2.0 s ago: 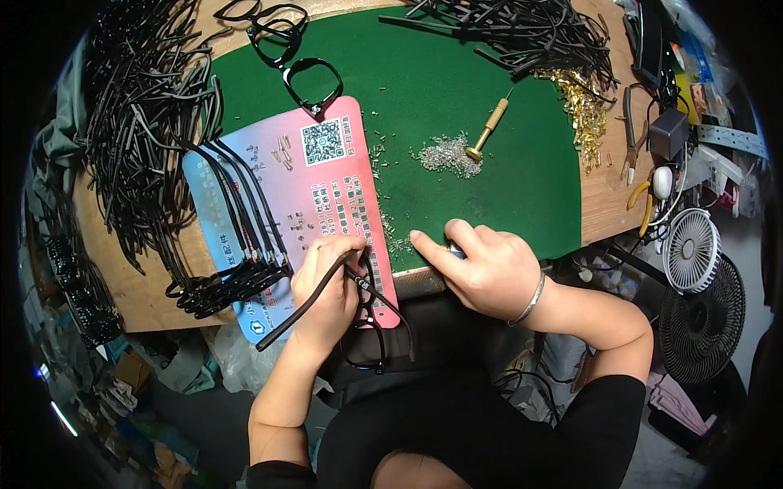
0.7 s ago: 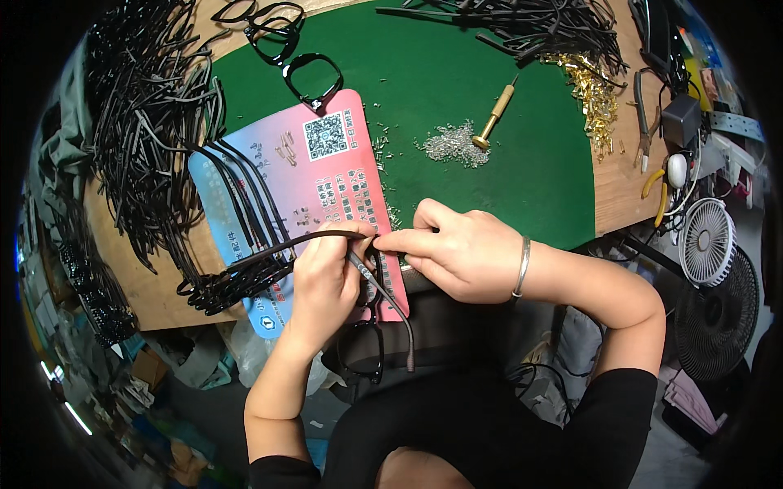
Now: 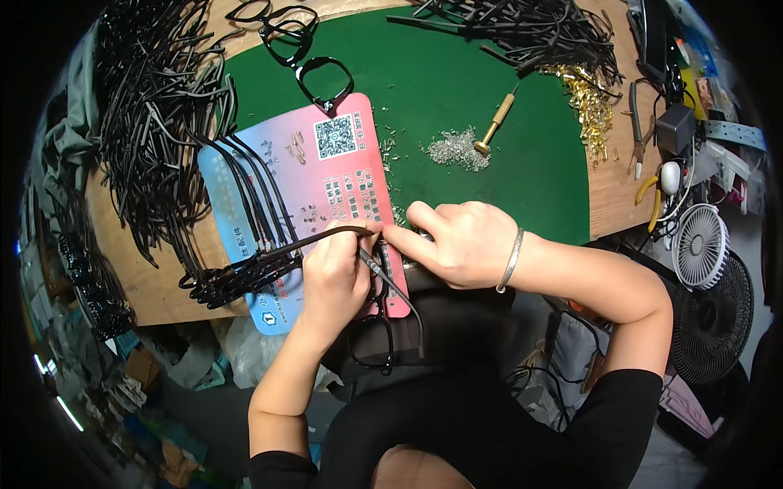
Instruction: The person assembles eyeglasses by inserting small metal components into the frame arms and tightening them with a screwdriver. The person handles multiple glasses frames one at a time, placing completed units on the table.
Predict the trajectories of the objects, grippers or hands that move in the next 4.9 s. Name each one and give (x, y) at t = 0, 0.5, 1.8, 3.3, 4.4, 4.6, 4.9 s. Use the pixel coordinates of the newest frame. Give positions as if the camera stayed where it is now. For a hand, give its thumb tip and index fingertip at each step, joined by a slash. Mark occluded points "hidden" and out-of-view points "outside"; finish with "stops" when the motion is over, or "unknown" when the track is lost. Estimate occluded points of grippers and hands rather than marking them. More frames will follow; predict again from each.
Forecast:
small electric screwdriver: (422, 235) (424, 233) (458, 228) (443, 272) (435, 238) stops
black eyeglass frame: (374, 308) (381, 302) (362, 225) (361, 223) (227, 455) (247, 433) hidden
black temple arm: (297, 243) (320, 259) (317, 205) (262, 194) (263, 399) hidden hidden
black temple arm: (403, 295) (403, 295) (408, 333) (369, 372) (127, 387) (205, 372) hidden
left hand: (363, 242)/(371, 228) (356, 241)/(369, 225) (395, 299)/(397, 288) (390, 290)/(384, 289) (214, 446)/(178, 390) (218, 443)/(205, 377) (301, 275)/(280, 257)
right hand: (424, 248)/(404, 229) (422, 252)/(405, 224) (457, 245)/(425, 219) (445, 292)/(414, 283) (443, 257)/(423, 222) (445, 254)/(426, 222) (447, 250)/(429, 219)

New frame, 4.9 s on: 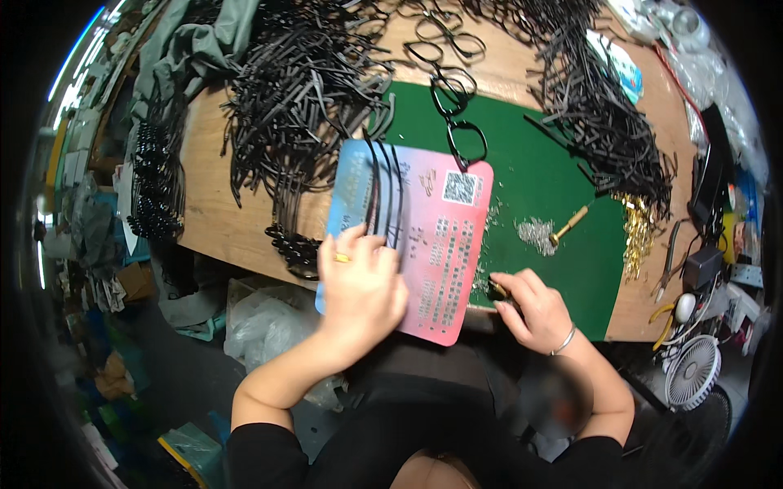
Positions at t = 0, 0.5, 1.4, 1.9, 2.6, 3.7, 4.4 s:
small electric screwdriver: (500, 290) (511, 284) (507, 285) (540, 288) (619, 261) (533, 309) (524, 322)
stack of assembled black eyeglasses: (321, 253) (338, 282) hidden hidden hidden hidden hidden
black temple arm: hidden hidden hidden hidden (379, 224) (492, 324) (493, 323)
left hand: (389, 275)/(383, 252) (333, 294)/(334, 274) (229, 134)/(223, 136) (242, 131)/(235, 130) (340, 252)/(342, 241) (488, 330)/(499, 314) (487, 328)/(500, 314)
right hand: (502, 306)/(499, 277) (512, 295)/(507, 277) (504, 294)/(504, 279) (534, 295)/(532, 283) (611, 253)/(618, 240) (508, 300)/(511, 294) (508, 305)/(495, 305)

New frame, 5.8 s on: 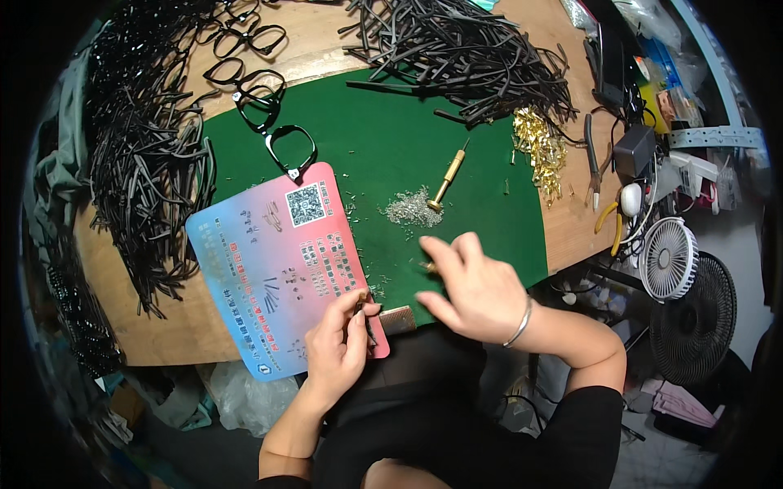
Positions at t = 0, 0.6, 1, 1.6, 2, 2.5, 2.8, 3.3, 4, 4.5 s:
small electric screwdriver: (433, 268) (455, 248) (448, 251) (384, 303) (385, 300) (407, 281) (418, 273) (533, 203) (457, 286) (428, 309)
black temple arm: (366, 312) (366, 309) (359, 304) (367, 293) (362, 291) (343, 270) (327, 266) (286, 256) (335, 306) (363, 331)
black temple arm: (382, 86) (382, 86) (382, 86) (382, 86) (382, 86) (382, 86) (407, 93) (366, 168) (377, 369) (392, 335)
small gold hinge piece: (368, 295) (370, 294) (362, 286) (368, 280) (363, 279) (340, 257) (324, 256) (285, 253) (338, 298) (368, 321)
small gold hinge piece: (507, 187) (507, 187) (507, 187) (507, 187) (507, 187) (507, 187) (507, 187) (507, 187) (418, 315) (401, 329)
left hand: (357, 313)/(360, 289) (360, 309)/(364, 288) (357, 303)/(359, 284) (360, 299)/(360, 278) (357, 297)/(358, 275) (344, 279)/(345, 258) (375, 107)/(372, 88) (323, 256)/(319, 251) (396, 337)/(405, 314) (387, 336)/(404, 324)
right hand: (427, 299)/(432, 240) (438, 263)/(424, 232) (444, 264)/(420, 232) (398, 318)/(377, 290) (383, 306)/(366, 291) (413, 301)/(404, 269) (416, 289)/(406, 261) (510, 203)/(523, 197) (426, 318)/(426, 312) (414, 327)/(410, 317)

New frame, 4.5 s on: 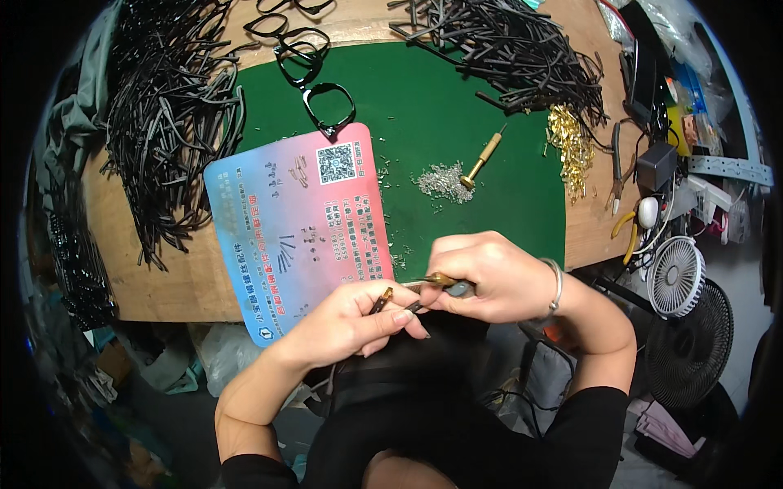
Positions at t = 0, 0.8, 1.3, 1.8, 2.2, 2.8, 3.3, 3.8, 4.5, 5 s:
small electric screwdriver: (453, 285) (486, 226) (474, 232) (407, 278) (411, 273) (409, 273) (426, 235) (401, 111) (428, 123) (414, 340)
black eyeglass frame: (313, 88) (313, 88) (313, 88) (313, 88) (313, 88) (313, 88) (313, 88) (345, 105) (389, 127) (382, 321)
black temple arm: (380, 302) hidden hidden hidden hidden hidden hidden (313, 339) (287, 294) (271, 265)
black temple arm: (412, 308) (388, 275) (380, 295) (376, 279) (382, 275) (377, 270) (381, 277) (386, 285) (344, 314) (332, 316)
small gold hinge piece: (422, 302) (389, 264) (376, 274) (380, 273) (384, 272) (379, 266) hidden hidden hidden hidden
left hand: (406, 309)/(423, 299) (383, 274)/(393, 245) (377, 279)/(387, 251) (380, 276)/(385, 247) (378, 276)/(384, 243) (378, 272)/(386, 240) (345, 255)/(365, 232) (331, 326)/(344, 256) (338, 255)/(336, 247) (347, 255)/(345, 247)
right hand: (436, 302)/(433, 291) (463, 248)/(459, 214) (464, 248)/(448, 213) (417, 295)/(404, 272) (413, 275)/(393, 254) (405, 274)/(393, 256) (422, 252)/(420, 229) (404, 126)/(407, 113) (419, 147)/(406, 136) (415, 338)/(414, 338)

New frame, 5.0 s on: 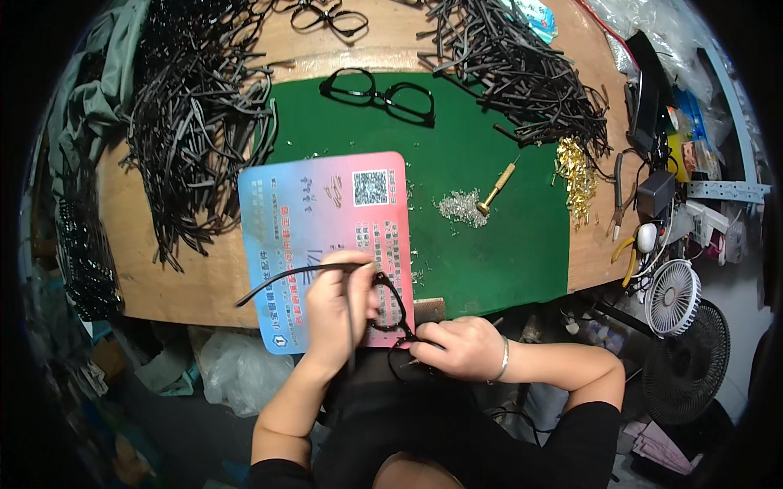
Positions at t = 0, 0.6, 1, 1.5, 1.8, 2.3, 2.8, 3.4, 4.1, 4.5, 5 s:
small electric screwdriver: (426, 351) (441, 278) (467, 276) (458, 277) (460, 275) (437, 280) (431, 277) (426, 270) (448, 273) (465, 269) (464, 276)
black eyeglass frame: (400, 330) (402, 324) (389, 331) (389, 330) (390, 328) (380, 331) (380, 332) (379, 331) (374, 267) stops
black temple arm: (294, 271) (304, 273) (335, 315) (347, 330) (345, 323) (329, 293) (322, 288) (321, 260) (311, 198) stops
black temple arm: (350, 324) (372, 316) (377, 315) (372, 318) (372, 317) (365, 322) (364, 319) (368, 317) (281, 297) (235, 282) (353, 394)
left hand: (368, 267)/(367, 260) (370, 268)/(367, 264) (374, 276)/(376, 268) (372, 284)/(380, 266) (373, 278)/(381, 266) (376, 276)/(387, 265) (372, 274)/(384, 264) (379, 269)/(381, 260) (257, 246)/(249, 220) (294, 270)/(295, 264) (389, 350)/(389, 343)
right hand: (427, 349)/(427, 349) (435, 293)/(425, 249) (460, 297)/(462, 254) (449, 295)/(431, 263) (448, 292)/(433, 256) (428, 304)/(405, 281) (423, 299)/(398, 276) (422, 286)/(400, 264) (454, 294)/(443, 260) (466, 288)/(458, 254) (456, 293)/(438, 263)

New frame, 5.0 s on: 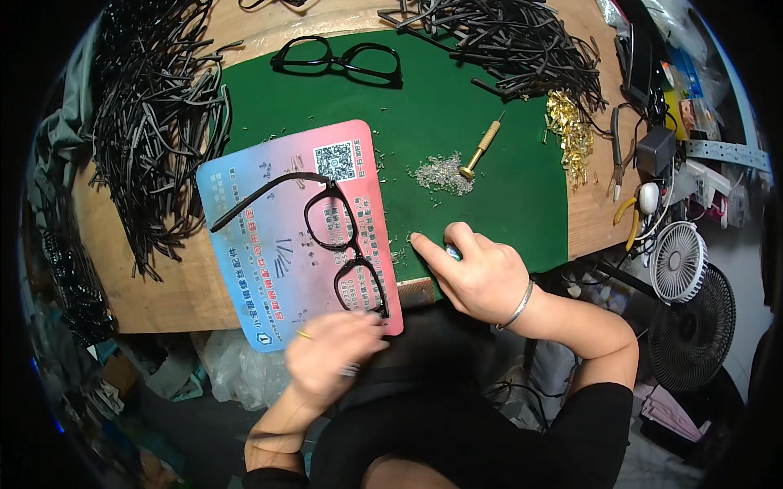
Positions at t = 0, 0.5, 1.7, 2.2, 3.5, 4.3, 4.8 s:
small electric screwdriver: (453, 252) (446, 250) (424, 299) (419, 303) (406, 282) (431, 267) (561, 146)
black eyeglass frame: (351, 252) (350, 241) (353, 242) (352, 241) (321, 254) (214, 318) hidden
black temple arm: (267, 187) (268, 182) (274, 171) (277, 166) (250, 141) (225, 244) hidden
black temple arm: (343, 391) (367, 349) (333, 373) (338, 373) (377, 322) hidden hidden
left hand: (377, 340)/(375, 334) (380, 319)/(378, 310) (369, 309)/(365, 309) (367, 307)/(365, 308) (381, 314)/(384, 302) (163, 101)/(139, 103) (247, 258)/(256, 218)
right hand: (445, 271)/(422, 240) (446, 266)/(420, 233) (420, 317)/(394, 307) (412, 323)/(392, 305) (418, 299)/(396, 264) (431, 288)/(422, 261) (545, 147)/(556, 148)

